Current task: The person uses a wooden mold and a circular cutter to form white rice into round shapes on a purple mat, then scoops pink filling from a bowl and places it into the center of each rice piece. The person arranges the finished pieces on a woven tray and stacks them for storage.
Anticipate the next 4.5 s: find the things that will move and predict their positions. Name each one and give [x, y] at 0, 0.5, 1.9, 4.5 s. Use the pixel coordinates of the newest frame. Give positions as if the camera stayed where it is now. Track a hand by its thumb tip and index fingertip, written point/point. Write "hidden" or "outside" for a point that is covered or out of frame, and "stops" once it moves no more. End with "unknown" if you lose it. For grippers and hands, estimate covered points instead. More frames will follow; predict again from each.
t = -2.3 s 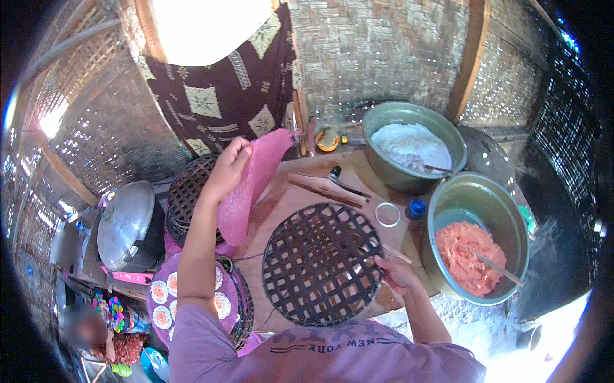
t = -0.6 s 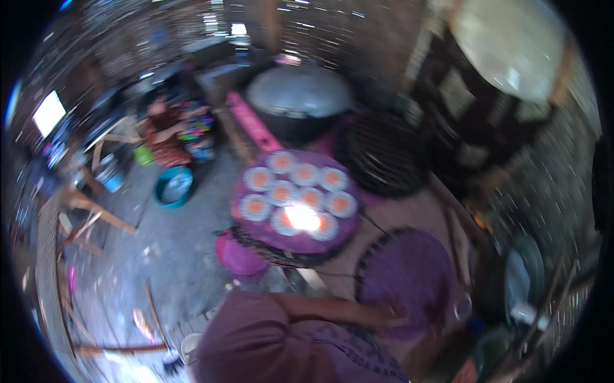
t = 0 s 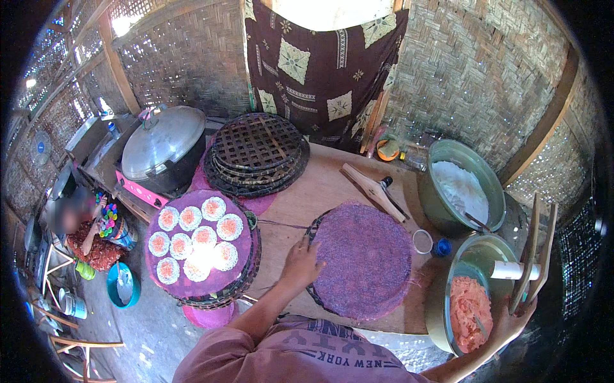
stack of dark woven trays: [257, 150] [257, 150] [254, 147] [138, 341]
wooden press with white barrel: [530, 268] [528, 279] [524, 287] hidden
left hand: [324, 263]/[318, 241] [333, 256]/[331, 232] [240, 176]/[244, 168] [139, 379]/[134, 369]
right hand: [510, 298]/[534, 293] [509, 307]/[529, 303] [504, 302]/[527, 305] unknown

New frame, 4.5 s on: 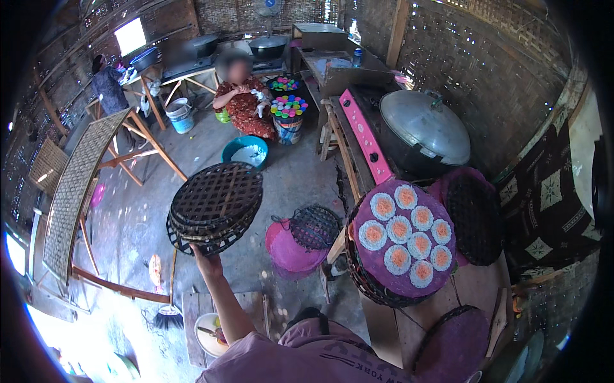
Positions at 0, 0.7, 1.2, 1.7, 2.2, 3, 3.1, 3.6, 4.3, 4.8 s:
stack of dark woven trays: [216, 206] [227, 214] stops
wooden press with white barrel: hidden hidden hidden hidden hidden hidden [508, 382] [524, 361] [515, 341] [490, 371]
white ring cutter: [473, 379] [473, 379] [473, 379] [474, 379] [463, 353] [451, 345] [451, 345] [451, 345] [451, 345] [441, 343]
left hand: [190, 243]/[195, 230] [285, 286]/[286, 286] [414, 348]/[413, 345] outside/[461, 380] [442, 357]/[446, 358] [375, 338]/[377, 327] [436, 337]/[443, 319] [518, 281]/[514, 308] [496, 303]/[495, 306] [439, 334]/[444, 335]

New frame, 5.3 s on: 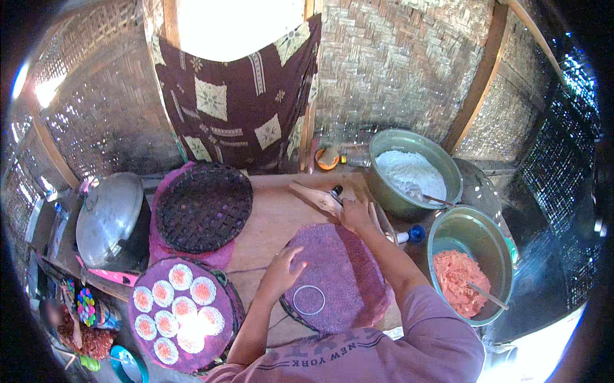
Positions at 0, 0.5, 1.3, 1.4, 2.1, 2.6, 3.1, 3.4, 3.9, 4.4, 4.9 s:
wooden mold handle with black barrel: [331, 196] [296, 228] [288, 207] [285, 200] [294, 183] [305, 159] [326, 195] [333, 205] [349, 204] [348, 202] [336, 213]
wooden handle with white plunger: [323, 200] [310, 209] [491, 222] [497, 211] [472, 183] [406, 159] [302, 189] stops
wooden-handled dough spatula: [435, 199] [435, 199] [435, 199] [435, 199] [435, 199] [435, 199] [426, 197] [437, 184] [432, 193] [427, 202] [378, 223]
left hand: [304, 266]/[298, 251] [312, 241]/[317, 224] [325, 229]/[328, 217] [323, 219]/[324, 208] [315, 181]/[315, 180] [325, 146]/[336, 141] [359, 202]/[342, 183] [357, 211]/[346, 194] [362, 207]/[358, 190] [364, 200]/[361, 181] [347, 220]/[346, 195]
right hand: [336, 214]/[346, 204] [356, 216]/[350, 202] [489, 159]/[493, 148] [506, 154]/[507, 148] [508, 157]/[507, 158] [453, 151]/[445, 149] [429, 199]/[431, 197] [440, 188]/[445, 187] [447, 196]/[445, 194] [449, 202]/[438, 199] [403, 240]/[393, 220]

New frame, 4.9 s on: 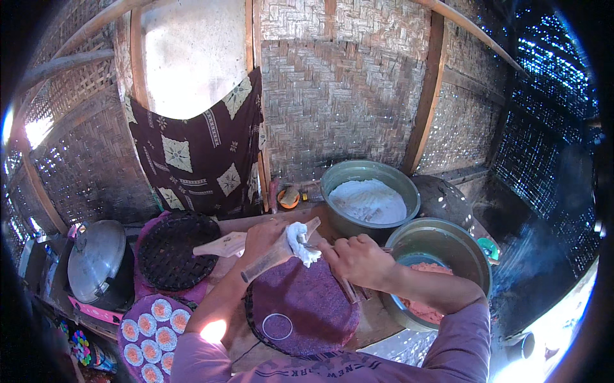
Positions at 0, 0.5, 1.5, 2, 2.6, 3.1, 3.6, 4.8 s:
wooden mold handle with black barrel: [291, 245] [286, 223] [236, 207] [251, 257] [296, 308] [281, 307] [274, 308] [272, 317]
wooden handle with white plunger: [226, 245] [226, 245] [226, 245] [343, 258] [305, 277] [306, 263] [283, 289] [282, 304]
wooden-handled dough spatula: [319, 247] [297, 202] [377, 210] [391, 215] stops
left hand: [294, 249]/[290, 227] [296, 224]/[293, 215] [257, 212]/[252, 205] [268, 258]/[263, 251] [310, 326]/[315, 307] [210, 249]/[257, 220] [218, 272]/[235, 264] [224, 281]/[236, 282]
right hand: [339, 259]/[326, 242] [323, 241]/[317, 215] [363, 205]/[366, 196] [352, 245]/[325, 260] [320, 314]/[321, 271] [357, 273]/[323, 316] [299, 288]/[301, 315] [295, 306]/[306, 327]

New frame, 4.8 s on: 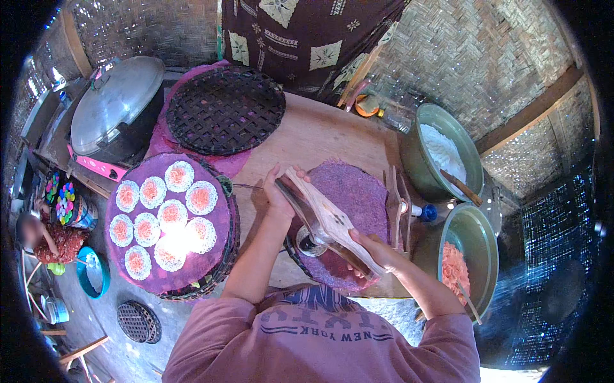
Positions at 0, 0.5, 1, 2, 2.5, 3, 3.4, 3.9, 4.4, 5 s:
white ring cutter: [311, 241] [311, 241] [313, 239] [320, 210] [320, 210] [320, 210] [320, 210] [320, 209] [331, 186] [333, 185]
wooden mold handle with black barrel: [319, 230] [318, 224] [322, 203] [330, 192] [331, 189] [329, 205] [324, 199] [319, 179] [334, 178] [344, 166]
wooden handle with white plunger: [334, 218] [326, 208] [331, 192] [344, 178] [341, 177] [341, 195] [331, 186] [322, 168] [339, 170] [353, 157]
left hand: [278, 164]/[292, 170] [265, 153]/[273, 160] [256, 122]/[268, 132] [281, 128]/[298, 137] [282, 130]/[297, 137] [287, 146]/[300, 154] [277, 129]/[284, 140] [257, 114]/[265, 126] [276, 101]/[286, 117] [293, 107]/[308, 118]
right hand: [355, 230]/[347, 256] [343, 216]/[313, 222] [326, 221]/[319, 212] [364, 186]/[350, 215] [357, 184]/[361, 214] [358, 202]/[362, 231] [356, 182]/[328, 204] [324, 200]/[325, 186] [337, 179]/[337, 176] [367, 157]/[357, 184]

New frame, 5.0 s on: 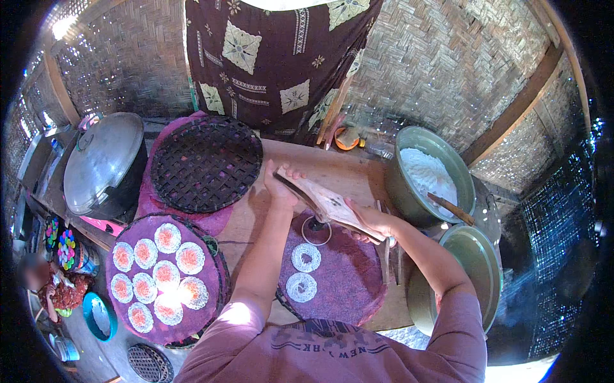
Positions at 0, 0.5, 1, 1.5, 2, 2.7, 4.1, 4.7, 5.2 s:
wooden mold handle with black barrel: [324, 213] [322, 212] [326, 226] [320, 225] [313, 212] [325, 221] [292, 172] [355, 197] [363, 200]
wooden handle with white plunger: [332, 203] [327, 204] [331, 218] [323, 217] [316, 204] [336, 208] [381, 161] [344, 172] [310, 182]
left hand: [267, 159]/[282, 168] [270, 166]/[281, 174] [275, 183]/[287, 191] [265, 179]/[270, 189] [250, 178]/[258, 188] [312, 235]/[313, 194] [323, 170]/[324, 150] [361, 201]/[354, 191] [369, 203]/[366, 193]
right hand: [346, 200]/[340, 227] [341, 198]/[349, 226] [348, 215]/[359, 242] [350, 203]/[329, 231] [329, 236]/[320, 236] [384, 235]/[369, 250] [441, 157]/[431, 151] [450, 203]/[449, 202] [443, 207]/[447, 207]

